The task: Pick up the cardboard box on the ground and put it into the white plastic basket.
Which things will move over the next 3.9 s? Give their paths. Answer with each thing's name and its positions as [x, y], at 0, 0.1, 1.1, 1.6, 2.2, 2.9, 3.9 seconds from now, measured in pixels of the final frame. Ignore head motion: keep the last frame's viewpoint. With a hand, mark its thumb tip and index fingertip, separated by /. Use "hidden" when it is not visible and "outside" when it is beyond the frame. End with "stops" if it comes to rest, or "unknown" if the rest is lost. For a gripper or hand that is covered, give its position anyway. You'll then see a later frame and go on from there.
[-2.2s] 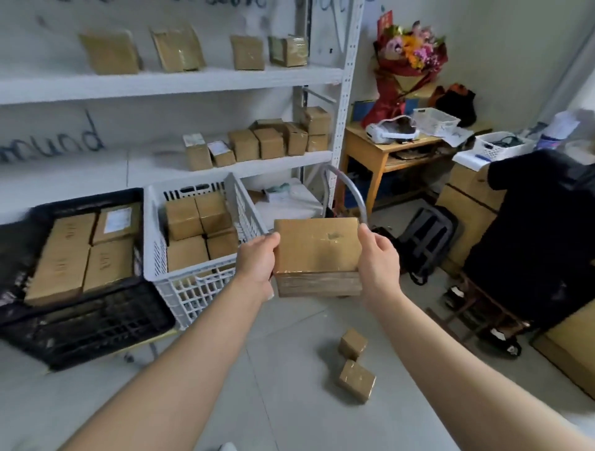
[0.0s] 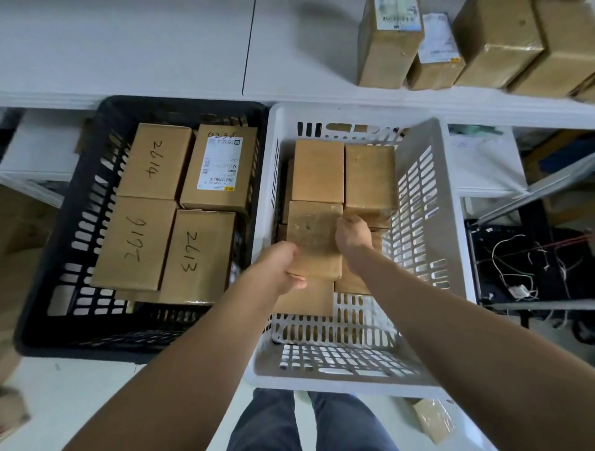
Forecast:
plain rectangular cardboard box: [433, 418] [433, 418] [433, 418] [433, 418] [433, 418] [435, 417] outside
left hand: [299, 253]/[295, 259] [298, 252]/[291, 257] outside/[586, 313] outside outside [441, 400]/[434, 401] outside
right hand: [341, 220]/[338, 223] [340, 221]/[334, 223] outside outside outside [458, 429]/[444, 432] outside

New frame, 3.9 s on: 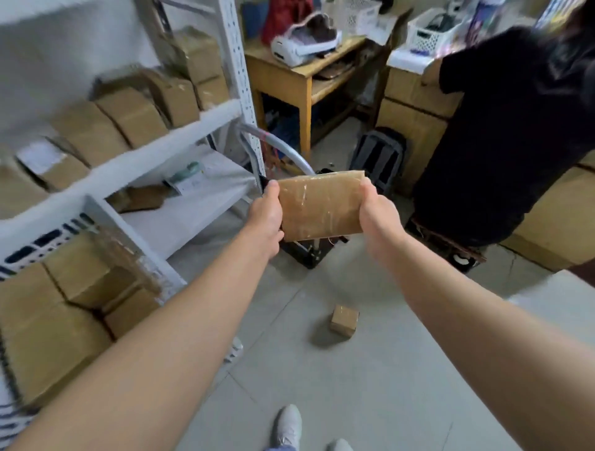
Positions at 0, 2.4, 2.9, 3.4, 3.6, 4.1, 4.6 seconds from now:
plain rectangular cardboard box: [321, 206] [107, 287] [107, 308] [107, 310] [107, 310] [107, 310] hidden
left hand: [274, 181]/[278, 194] [82, 320]/[84, 319] [93, 342]/[105, 345] [14, 316]/[38, 318] outside/[21, 260] [234, 216]/[253, 229] [327, 280]/[334, 288]
right hand: [368, 177]/[359, 195] [93, 250]/[106, 250] unknown

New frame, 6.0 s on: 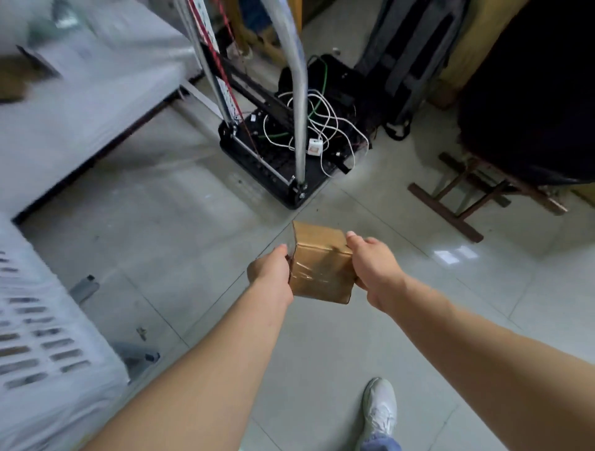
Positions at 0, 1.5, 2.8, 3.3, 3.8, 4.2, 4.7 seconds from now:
small taped cardboard box: [321, 263] hidden outside outside outside outside outside

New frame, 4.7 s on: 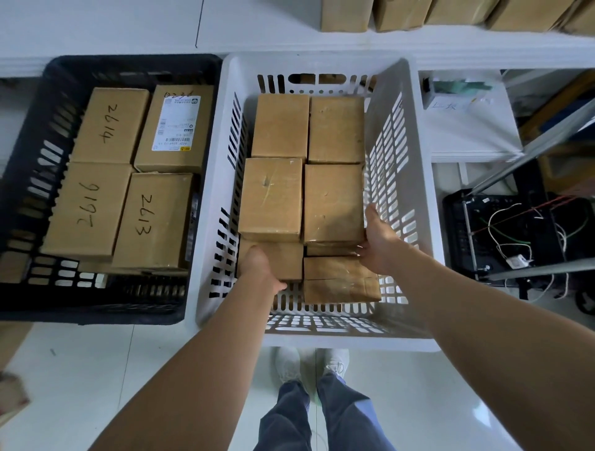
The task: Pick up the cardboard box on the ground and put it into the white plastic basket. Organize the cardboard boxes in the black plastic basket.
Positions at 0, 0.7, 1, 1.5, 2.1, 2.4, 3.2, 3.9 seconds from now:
left hand: [267, 252]/[266, 256] [266, 186]/[245, 182] [266, 195]/[242, 182] [262, 149]/[261, 139] [243, 95]/[244, 99] [161, 52]/[176, 66] outside/[18, 133] [67, 107]/[76, 119]
right hand: [369, 201]/[349, 224] [357, 166]/[359, 190] [357, 165]/[360, 188] [368, 132]/[363, 156] [364, 70]/[345, 99] [342, 15]/[322, 56] [129, 102]/[141, 141] [176, 97]/[209, 119]

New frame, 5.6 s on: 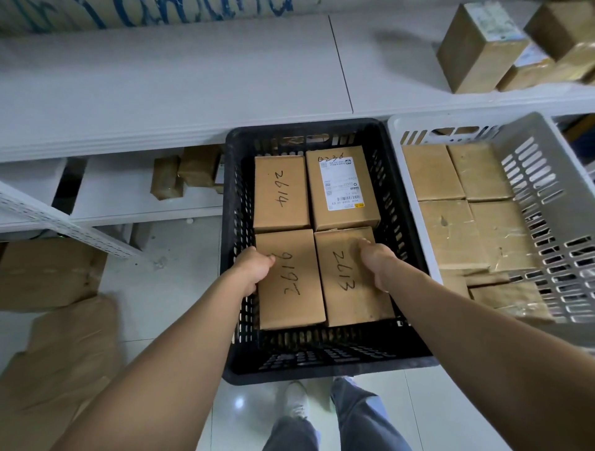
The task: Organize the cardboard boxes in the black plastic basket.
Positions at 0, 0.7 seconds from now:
left hand: [272, 256]/[257, 250] [259, 210]/[246, 202]
right hand: [362, 236]/[365, 251] [369, 202]/[384, 209]

